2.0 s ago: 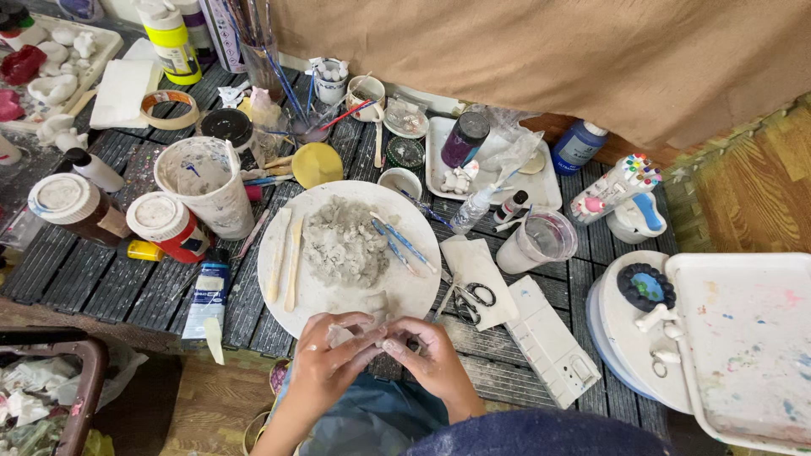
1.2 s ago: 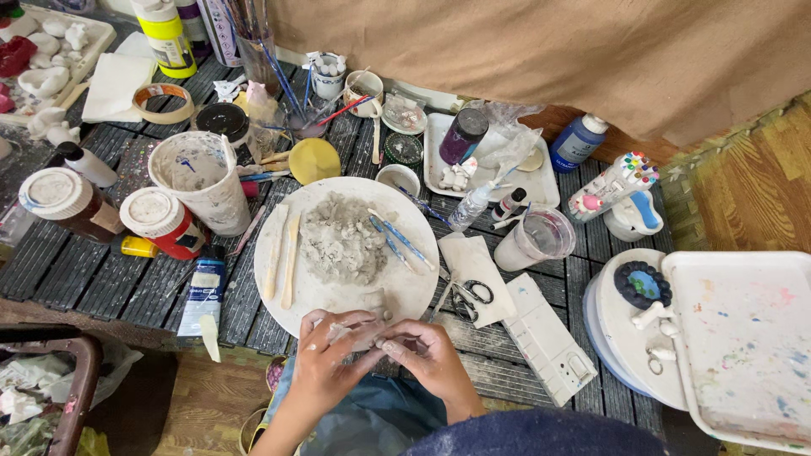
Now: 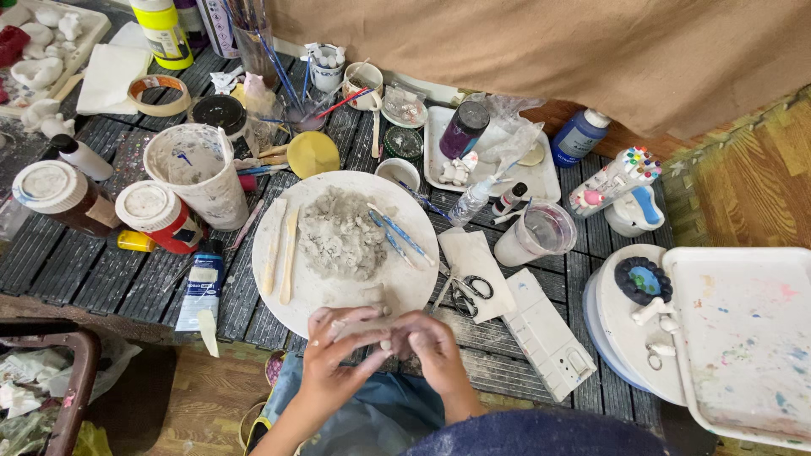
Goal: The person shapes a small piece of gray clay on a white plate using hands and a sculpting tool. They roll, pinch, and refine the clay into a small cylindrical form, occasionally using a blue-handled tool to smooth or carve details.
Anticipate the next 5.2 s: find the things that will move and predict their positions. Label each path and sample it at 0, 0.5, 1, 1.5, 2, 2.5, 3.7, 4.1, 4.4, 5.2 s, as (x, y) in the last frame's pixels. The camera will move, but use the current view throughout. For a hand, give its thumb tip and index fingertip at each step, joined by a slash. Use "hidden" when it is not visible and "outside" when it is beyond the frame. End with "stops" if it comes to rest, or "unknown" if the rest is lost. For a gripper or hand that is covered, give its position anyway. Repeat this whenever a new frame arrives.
small bit of gray clay: (385, 343) (381, 312) (380, 312) (376, 312) (375, 312) (374, 313) hidden hidden hidden hidden
small rolled piece of gray clay: hidden hidden hidden hidden hidden hidden hidden hidden (359, 231) (365, 290)
left hand: (388, 355)/(383, 334) (368, 327)/(367, 306) (368, 327)/(359, 300) (355, 336)/(354, 322) (356, 328)/(357, 315) (365, 324)/(363, 307) (334, 322)/(333, 304) (338, 309)/(338, 292) (346, 290)/(343, 271) (360, 304)/(359, 285)
right hand: (411, 332)/(395, 332) (391, 322)/(394, 301) (386, 321)/(390, 304) (386, 320)/(389, 304) (382, 322)/(385, 307) (380, 323)/(382, 304) (355, 229)/(357, 222) (356, 228)/(364, 225) (361, 235)/(363, 226) (378, 291)/(375, 284)

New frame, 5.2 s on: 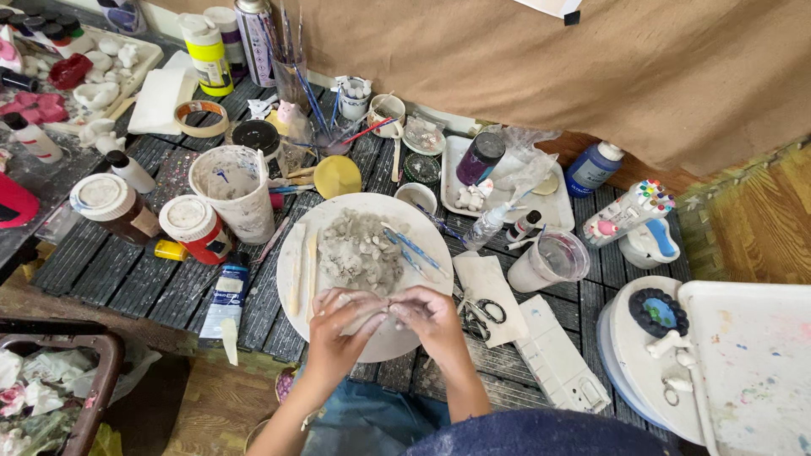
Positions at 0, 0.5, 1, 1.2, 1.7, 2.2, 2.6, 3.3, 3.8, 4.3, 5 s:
small rolled piece of gray clay: (387, 308) (397, 330) (406, 342) (404, 348) (393, 349) (383, 349) (374, 349) (404, 355) stops
left hand: (382, 320)/(382, 302) (395, 340)/(396, 325) (406, 355)/(402, 334) (375, 351)/(380, 302) (370, 330)/(404, 308) (334, 331)/(381, 290) (348, 298)/(398, 291) (352, 322)/(391, 318) (393, 360)/(404, 357) (401, 366)/(409, 358) (400, 364)/(406, 362)
right hand: (398, 309)/(395, 302) (405, 338)/(401, 328) (413, 343)/(407, 327) (400, 352)/(411, 341) (375, 361)/(390, 310) (339, 331)/(373, 293) (431, 338)/(437, 311) (399, 358)/(406, 347) (393, 368)/(406, 349) stops

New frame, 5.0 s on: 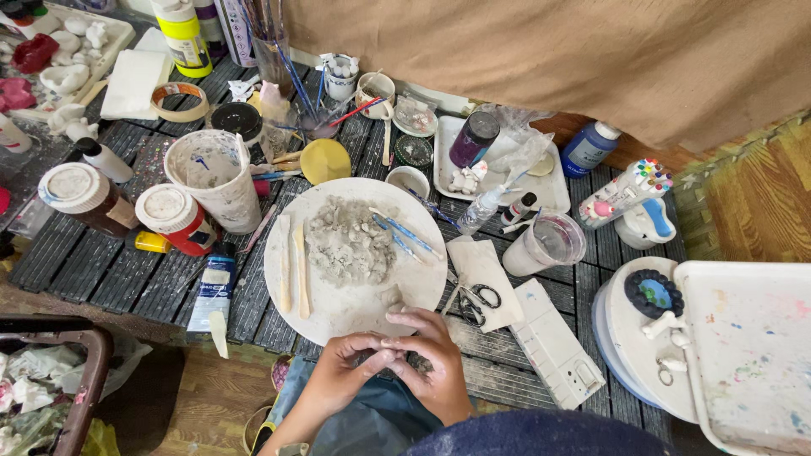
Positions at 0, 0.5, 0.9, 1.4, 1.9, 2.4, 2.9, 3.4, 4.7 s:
small rolled piece of gray clay: (388, 347) (388, 341) (392, 347) (398, 361) (402, 368) (401, 361) (399, 357) stops
right hand: (385, 360)/(391, 341) (387, 360)/(393, 334) (387, 363)/(393, 341) (388, 375)/(400, 351) (389, 387)/(402, 359) (396, 366)/(403, 346) (401, 360)/(407, 347) (395, 363)/(404, 346) (401, 356)/(417, 351)

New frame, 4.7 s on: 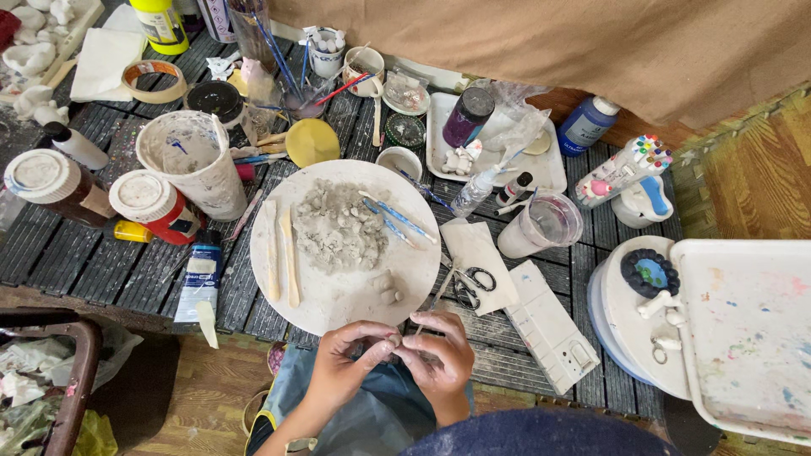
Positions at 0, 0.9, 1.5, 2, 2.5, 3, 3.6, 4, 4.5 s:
small rolled piece of gray clay: (394, 341) (395, 342) (391, 338) (392, 335) (391, 332) (391, 332) (388, 304) (384, 302) (382, 302)
left hand: (388, 347)/(392, 336) (388, 354)/(390, 343) (388, 349)/(387, 316) (390, 351)/(389, 320) (391, 342)/(382, 317) (392, 347)/(383, 318) (381, 315)/(372, 287) stops
right hand: (392, 343)/(409, 338) (390, 352)/(407, 337) (389, 344)/(396, 328) (393, 341)/(398, 324) (400, 332)/(390, 320) (396, 337)/(398, 333) (406, 307)/(410, 290) (400, 311)/(404, 296) (393, 313)/(396, 291)

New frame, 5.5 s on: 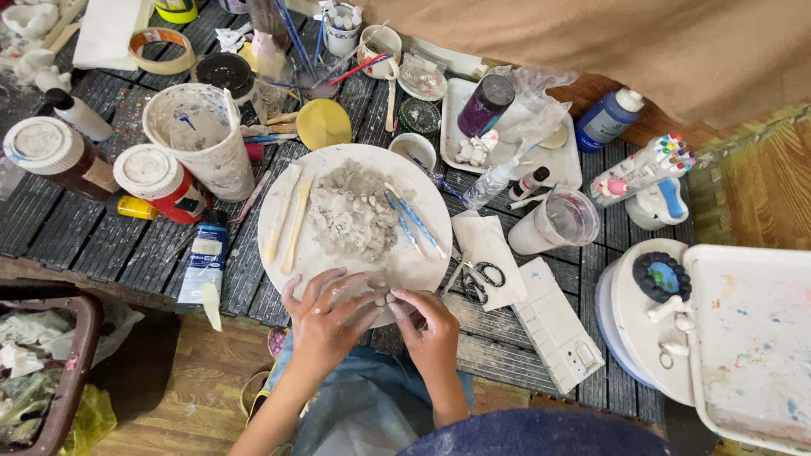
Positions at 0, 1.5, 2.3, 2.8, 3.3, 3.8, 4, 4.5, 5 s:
blue-handled sculpting tool: (405, 225) (405, 225) (405, 225) (407, 223) (476, 302) (428, 328) (426, 327) (430, 330) (407, 314)
left hand: (377, 312)/(373, 295) (336, 317)/(336, 305) (339, 312)/(336, 299) (351, 311)/(334, 280) (382, 313)/(367, 269) (382, 305)/(370, 269) (380, 305)/(369, 267) (380, 305)/(367, 268) (381, 306)/(370, 273)
right hand: (395, 306)/(398, 291) (403, 314)/(407, 305) (413, 301)/(421, 289) (411, 253)/(417, 237) (446, 299)/(443, 294) (408, 317)/(413, 313) (405, 317)/(411, 311) (411, 317)/(414, 308) (396, 289)/(390, 280)

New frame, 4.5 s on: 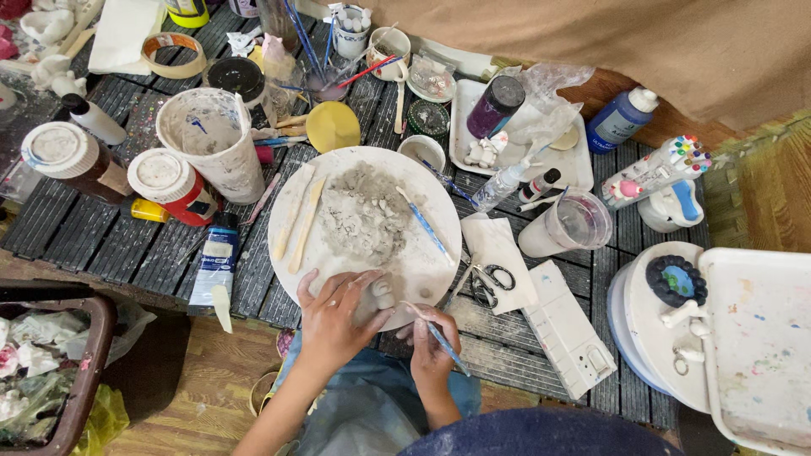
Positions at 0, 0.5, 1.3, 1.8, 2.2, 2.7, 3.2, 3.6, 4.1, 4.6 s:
blue-handled sculpting tool: (441, 339) (421, 325) (415, 324) (414, 319) (418, 316) (432, 322) (442, 325) (426, 328) (427, 327) (465, 344)
left hand: (389, 310)/(376, 272) (390, 310)/(379, 278) (384, 314)/(372, 275) (388, 308)/(372, 274) (387, 308)/(372, 273) (387, 309)/(373, 273) (389, 310)/(376, 282) (388, 310)/(378, 283) (389, 309)/(374, 273) (401, 324)/(385, 277)
right hand: (420, 321)/(423, 312) (405, 293)/(399, 285) (401, 292)/(396, 283) (400, 290)/(396, 276) (400, 289)/(398, 275) (418, 295)/(416, 279) (417, 307)/(416, 300) (402, 300)/(399, 290) (401, 299)/(407, 286) (446, 322)/(450, 309)

